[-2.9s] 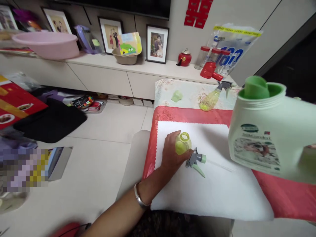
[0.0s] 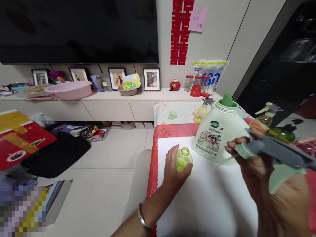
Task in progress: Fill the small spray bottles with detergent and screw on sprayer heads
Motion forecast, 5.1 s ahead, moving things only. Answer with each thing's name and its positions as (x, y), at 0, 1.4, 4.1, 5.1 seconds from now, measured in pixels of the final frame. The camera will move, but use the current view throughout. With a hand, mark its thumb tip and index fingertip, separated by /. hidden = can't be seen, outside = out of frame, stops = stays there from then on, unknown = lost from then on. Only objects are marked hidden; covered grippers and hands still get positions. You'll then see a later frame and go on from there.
grey and green sprayer head: (279, 157) (193, 150) (184, 152) (181, 149)
left hand: (187, 164)/(179, 146) (188, 166)/(183, 148) (184, 161)/(181, 150) (183, 154)/(183, 149)
right hand: (250, 151)/(252, 132) (187, 155)/(184, 142) (189, 155)/(181, 148) (189, 154)/(179, 151)

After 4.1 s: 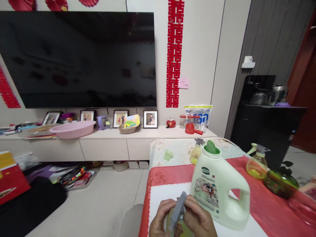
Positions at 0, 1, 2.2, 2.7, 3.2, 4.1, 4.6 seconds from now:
grey and green sprayer head: (178, 210) (174, 205) (177, 205) (176, 205) (175, 204) (175, 197) (179, 199)
left hand: (180, 224)/(176, 205) (177, 212)/(179, 204) unknown
right hand: (184, 213)/(176, 202) (184, 212)/(174, 207) (181, 221)/(178, 208) (181, 223)/(177, 208) (184, 214)/(178, 206) (172, 232)/(170, 206) (174, 230)/(172, 210)

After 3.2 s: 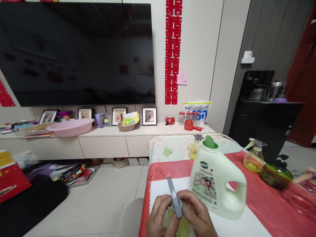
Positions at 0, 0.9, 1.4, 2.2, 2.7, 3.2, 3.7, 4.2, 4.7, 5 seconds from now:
smooth yellow spray bottle: (178, 222) (177, 216) (181, 217) (181, 218) (181, 219) (181, 223) (181, 224) (182, 224) (181, 228) (179, 219)
grey and green sprayer head: (174, 197) (174, 191) (178, 193) (180, 196) (179, 200) (178, 202) (176, 205) (176, 204) (177, 201) (181, 192)
left hand: (180, 212)/(177, 198) (178, 206)/(177, 196) (179, 206)/(181, 195) (179, 207)/(178, 198) (177, 205)/(174, 195) (176, 207)/(174, 196) (178, 210)/(173, 200) (180, 207)/(175, 200) (174, 206)/(173, 197) (186, 226)/(168, 193)
right hand: (183, 206)/(177, 199) (171, 224)/(169, 200) (173, 222)/(171, 203) (173, 222)/(170, 206) (173, 226)/(171, 201) (185, 208)/(173, 190) (182, 211)/(174, 198) (183, 209)/(176, 203) (179, 217)/(179, 197) (182, 209)/(180, 194)

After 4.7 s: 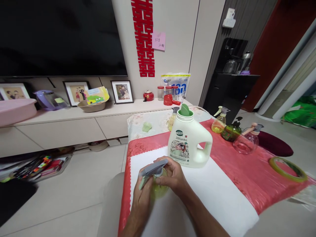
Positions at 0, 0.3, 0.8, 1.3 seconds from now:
smooth yellow spray bottle: (159, 187) (158, 181) (174, 180) (185, 194)
grey and green sprayer head: (154, 169) (158, 161) (178, 150) (196, 166)
left hand: (152, 173)/(152, 166) (163, 184)/(147, 164) (183, 191)/(172, 163) (191, 212)/(184, 174)
right hand: (155, 182)/(156, 165) (158, 175)/(157, 162) (182, 164)/(175, 155) (194, 183)/(183, 169)

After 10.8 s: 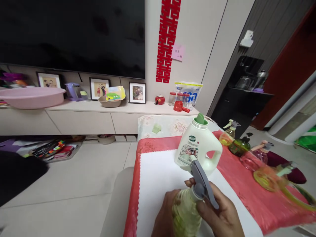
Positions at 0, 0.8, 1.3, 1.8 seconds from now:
ribbed yellow spray bottle: (187, 212) (184, 204) (188, 213) (184, 211)
grey and green sprayer head: (203, 184) (163, 165) (149, 158) (156, 165)
left hand: (194, 223)/(185, 196) (184, 235)/(179, 189) outside/(181, 193) outside/(177, 189)

